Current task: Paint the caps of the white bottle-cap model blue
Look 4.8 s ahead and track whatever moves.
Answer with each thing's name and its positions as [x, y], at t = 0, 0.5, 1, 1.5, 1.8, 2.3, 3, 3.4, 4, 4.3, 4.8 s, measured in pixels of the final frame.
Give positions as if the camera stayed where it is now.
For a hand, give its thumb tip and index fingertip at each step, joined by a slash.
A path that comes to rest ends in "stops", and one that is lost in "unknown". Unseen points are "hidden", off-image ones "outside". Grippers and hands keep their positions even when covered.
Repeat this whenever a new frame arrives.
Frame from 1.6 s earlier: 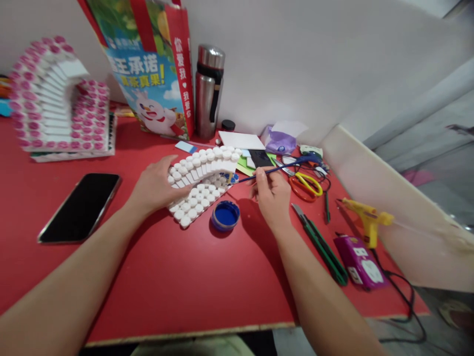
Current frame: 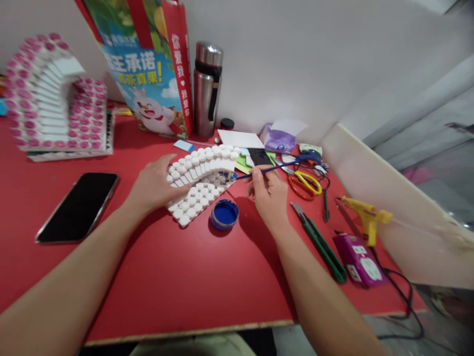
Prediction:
right hand: [254, 167]/[251, 175] [255, 167]/[253, 177] [252, 169]/[249, 178] [254, 168]/[252, 177] [254, 167]/[253, 177] [253, 168]/[251, 176] [251, 170]/[248, 177] [245, 173]/[242, 178] [244, 173]/[241, 178] [246, 173]/[242, 179] [251, 171]/[248, 177]

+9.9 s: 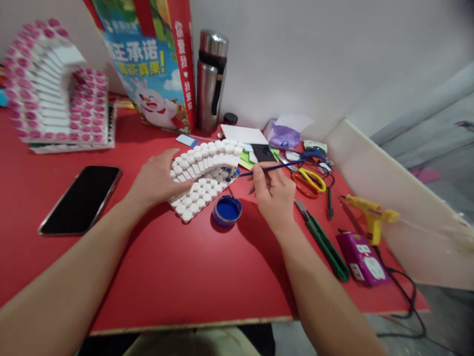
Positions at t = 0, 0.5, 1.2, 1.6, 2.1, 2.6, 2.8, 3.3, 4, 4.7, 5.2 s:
blue paintbrush: [273, 167] [284, 167] [271, 169] [275, 169] [271, 170] [265, 172] [267, 172] [269, 171] [278, 169] [286, 166] [282, 166]
left hand: [192, 179]/[184, 149] [192, 180]/[181, 151] [192, 180]/[182, 153] [192, 181]/[184, 152] [193, 181]/[184, 153] [191, 180]/[185, 152] [192, 180]/[183, 152] [191, 180]/[182, 152] [191, 181]/[181, 153] [191, 181]/[180, 150] [190, 179]/[173, 146]
right hand: [255, 168]/[252, 173] [264, 163]/[262, 173] [252, 166]/[251, 173] [256, 166]/[255, 174] [254, 168]/[252, 173] [249, 170]/[247, 175] [250, 169]/[248, 173] [251, 169]/[248, 175] [260, 166]/[258, 175] [271, 158]/[269, 169] [284, 148]/[281, 165]

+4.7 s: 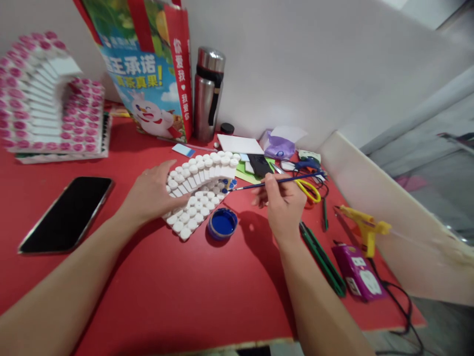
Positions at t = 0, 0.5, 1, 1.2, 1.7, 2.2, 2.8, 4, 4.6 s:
blue paintbrush: [281, 181] [277, 179] [269, 182] [267, 183] [272, 182] [274, 180] [263, 185] stops
right hand: [266, 173]/[264, 183] [279, 162]/[277, 178] [274, 172]/[274, 181] [274, 171]/[272, 180] [272, 164]/[267, 179] [262, 169]/[260, 183] [245, 179]/[245, 189] [251, 179]/[250, 191] [249, 178]/[249, 190]

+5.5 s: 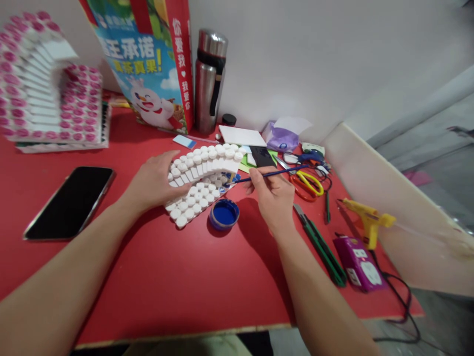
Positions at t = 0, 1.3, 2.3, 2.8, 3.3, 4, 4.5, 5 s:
blue paintbrush: [267, 175] [266, 176] [265, 176] [264, 176] [266, 177] [267, 177] [283, 183] [268, 188]
right hand: [250, 169]/[249, 180] [251, 169]/[250, 183] [248, 171]/[247, 182] [247, 172]/[246, 181] [250, 173]/[248, 182] [252, 173]/[250, 183] [265, 176]/[259, 193] [249, 185]/[247, 199]

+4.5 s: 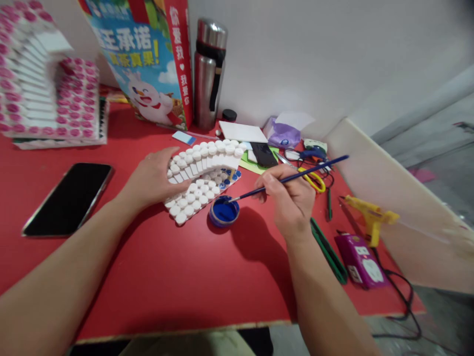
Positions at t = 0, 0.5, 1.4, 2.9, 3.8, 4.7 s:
blue paintbrush: [285, 179] [269, 184] [284, 172] [269, 174] [266, 175] [262, 176]
right hand: [267, 172]/[260, 189] [249, 181]/[247, 196] [276, 162]/[268, 175] [253, 169]/[248, 180] [250, 171]/[245, 179] [243, 173]/[241, 181]

